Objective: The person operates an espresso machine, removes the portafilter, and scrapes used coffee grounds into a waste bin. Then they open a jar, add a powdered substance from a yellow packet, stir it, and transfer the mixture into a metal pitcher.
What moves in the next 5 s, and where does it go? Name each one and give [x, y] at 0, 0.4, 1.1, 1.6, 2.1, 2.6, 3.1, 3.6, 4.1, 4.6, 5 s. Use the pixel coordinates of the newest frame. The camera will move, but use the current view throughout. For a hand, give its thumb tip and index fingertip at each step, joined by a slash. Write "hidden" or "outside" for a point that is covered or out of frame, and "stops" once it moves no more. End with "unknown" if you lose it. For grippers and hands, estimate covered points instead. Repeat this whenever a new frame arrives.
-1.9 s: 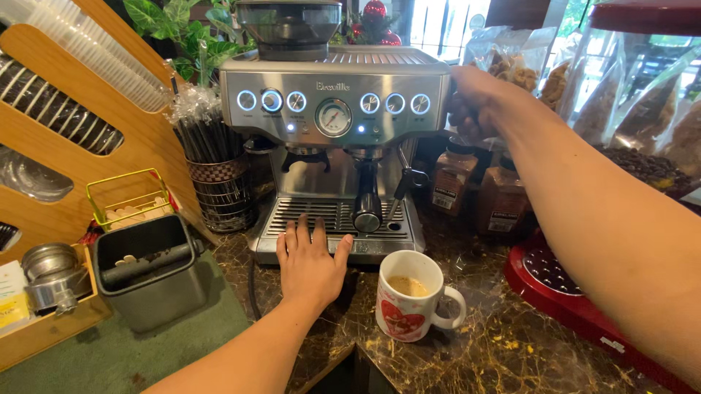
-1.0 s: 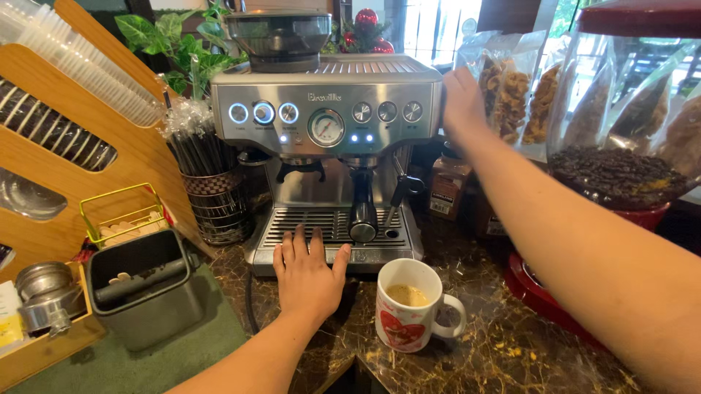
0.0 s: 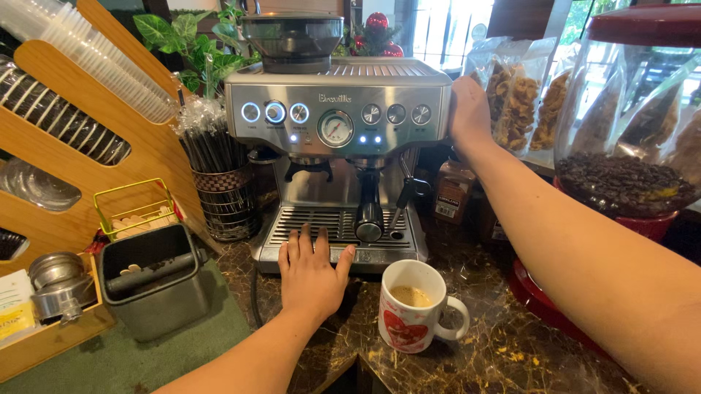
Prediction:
left hand: [350, 249]/[319, 228] [349, 249]/[319, 228] [349, 249]/[319, 228] [349, 248]/[318, 227] [347, 249]/[326, 243] stops
right hand: [456, 83]/[446, 99] [457, 85]/[448, 102] [456, 83]/[447, 98] [455, 84]/[447, 99] [455, 84]/[444, 97] [453, 85]/[446, 100] [454, 84]/[445, 98] [449, 88]/[442, 107] [447, 89]/[438, 104] [400, 199]/[410, 196] [398, 199]/[412, 184]

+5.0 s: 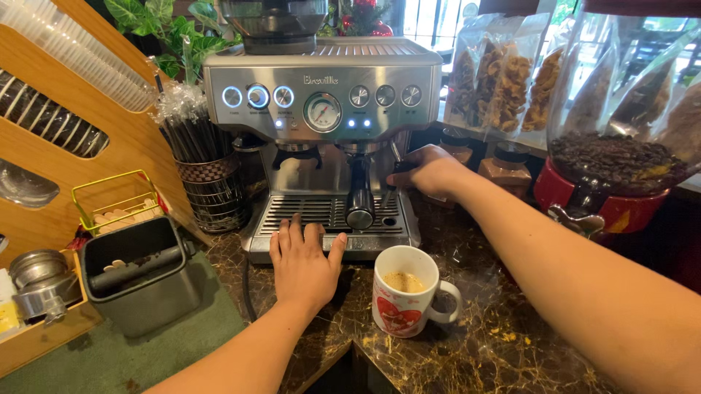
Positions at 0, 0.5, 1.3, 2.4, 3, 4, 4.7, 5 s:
left hand: [343, 238]/[318, 229] [343, 237]/[306, 207] [341, 236]/[314, 225] [339, 236]/[298, 203] [429, 310]/[369, 235] [386, 354]/[353, 263] [397, 347]/[367, 260] [413, 338]/[366, 265]
right hand: [390, 183]/[405, 167] [389, 183]/[407, 169] [388, 181]/[400, 173] [393, 184]/[404, 175] [391, 182]/[403, 176] [406, 182]/[409, 176] [390, 182]/[406, 174] [390, 184]/[408, 171]

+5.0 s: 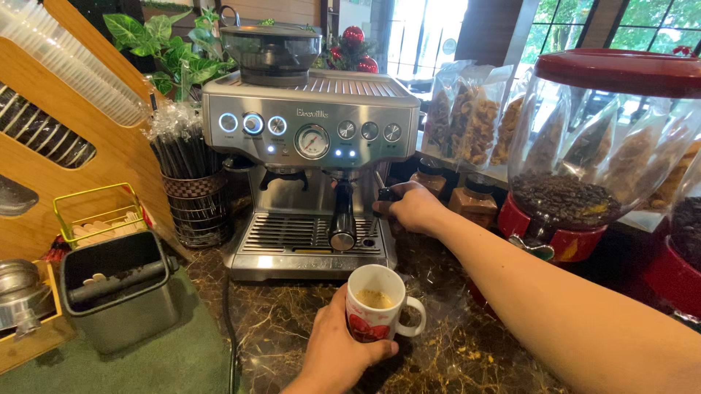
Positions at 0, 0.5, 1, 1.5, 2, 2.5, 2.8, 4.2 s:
steel portafilter with black handle: [342, 209] [342, 209] [342, 209] [342, 209] [342, 209] [347, 195] [348, 194] [295, 259]
left hand: [392, 353]/[350, 283] [399, 355]/[358, 290] [387, 359]/[361, 290] [377, 359]/[353, 285] [342, 197]/[322, 212] [366, 224]/[365, 236] [370, 219]/[368, 226] [291, 273]/[305, 280]
right hand: [374, 208]/[391, 197] [373, 207]/[391, 193] [374, 203]/[386, 198] [378, 204]/[388, 199] [372, 200]/[392, 213] [372, 198]/[388, 197] [372, 198]/[388, 198] [382, 201]/[391, 208]

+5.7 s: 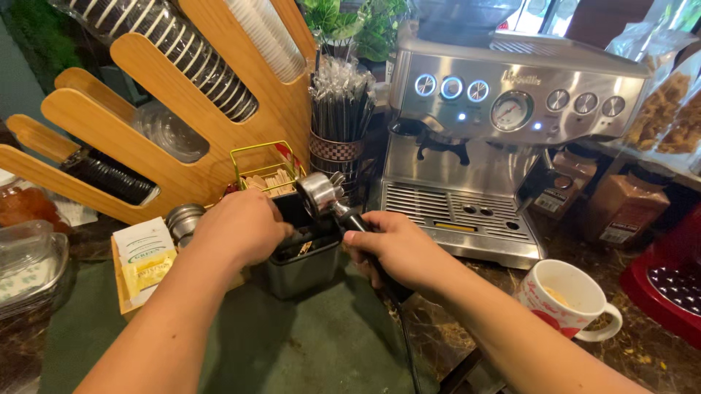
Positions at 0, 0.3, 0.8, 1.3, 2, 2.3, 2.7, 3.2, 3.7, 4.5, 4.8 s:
steel portafilter with black handle: [345, 219] [346, 216] [346, 215] [353, 224] [339, 220] [346, 224] [348, 222] [346, 222] [354, 216] [366, 208] [362, 210]
wooden stir stick: hidden hidden [274, 200] [294, 175] [293, 196] [293, 205] [297, 186] [307, 213] [299, 182] [309, 174] [309, 176]
left hand: [287, 230]/[272, 221] [274, 226]/[269, 219] [254, 174]/[249, 175] [259, 152]/[268, 165] [294, 187]/[295, 198] [284, 197]/[283, 203] [277, 180]/[281, 190] [290, 212]/[294, 218] [278, 186]/[274, 178] [294, 172]/[296, 158] [288, 170]/[291, 158]
right hand: [348, 235]/[353, 248] [349, 236]/[353, 244] [347, 236]/[352, 243] [356, 217]/[351, 240] [338, 223]/[343, 251] [347, 220]/[342, 243] [354, 217]/[345, 238] [350, 219]/[345, 240] [361, 206]/[354, 233] [367, 194]/[367, 225] [364, 198]/[367, 228]

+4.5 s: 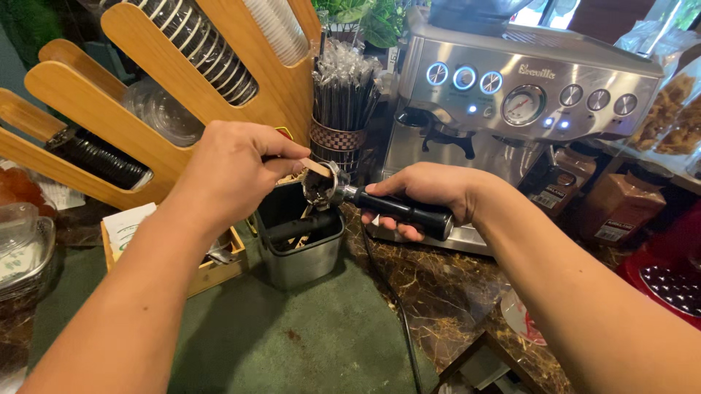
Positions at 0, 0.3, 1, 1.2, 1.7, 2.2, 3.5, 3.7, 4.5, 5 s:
steel portafilter with black handle: [370, 202] [366, 204] [366, 203] [368, 204] [368, 204] [364, 202] [358, 198] stops
wooden stir stick: [313, 166] [313, 168] [303, 186] [312, 163] [300, 164] [294, 192] [309, 180] [295, 162] [300, 153] [315, 168]
left hand: [298, 164]/[300, 149] [292, 161]/[294, 149] [282, 182]/[284, 174] [289, 160]/[294, 149] [285, 156]/[280, 147] [274, 183]/[275, 185] [293, 174]/[294, 174] [280, 166]/[278, 164] [282, 150]/[289, 154] [302, 173]/[303, 180]
right hand: [372, 189]/[371, 220] [368, 193]/[370, 223] [371, 194]/[370, 223] [372, 193]/[371, 223] [371, 194]/[372, 222] [370, 194]/[369, 222] [363, 190]/[358, 219] [363, 187]/[355, 217] stops

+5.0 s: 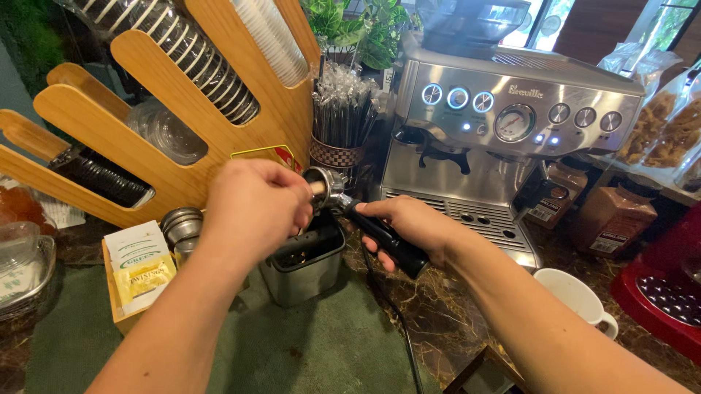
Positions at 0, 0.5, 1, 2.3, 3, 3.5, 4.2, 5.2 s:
steel portafilter with black handle: [357, 214] [362, 217] [362, 216] [324, 217] [322, 214] [328, 217] [339, 218] [346, 231]
wooden stir stick: [315, 188] [322, 186] [312, 183] [255, 218] [256, 217] [259, 220] [251, 188] [298, 193]
left hand: [303, 192]/[304, 200] [308, 186]/[306, 184] [303, 178]/[300, 173] [231, 220]/[234, 217] [229, 225]/[233, 213] [232, 232]/[235, 219] [237, 188]/[241, 187] [277, 180]/[276, 175]
right hand: [364, 207]/[353, 230] [367, 207]/[353, 239] [367, 206]/[355, 239] [333, 238]/[344, 206] [329, 240]/[337, 205] [333, 240]/[343, 208] [345, 212]/[339, 230] [357, 221]/[329, 244]

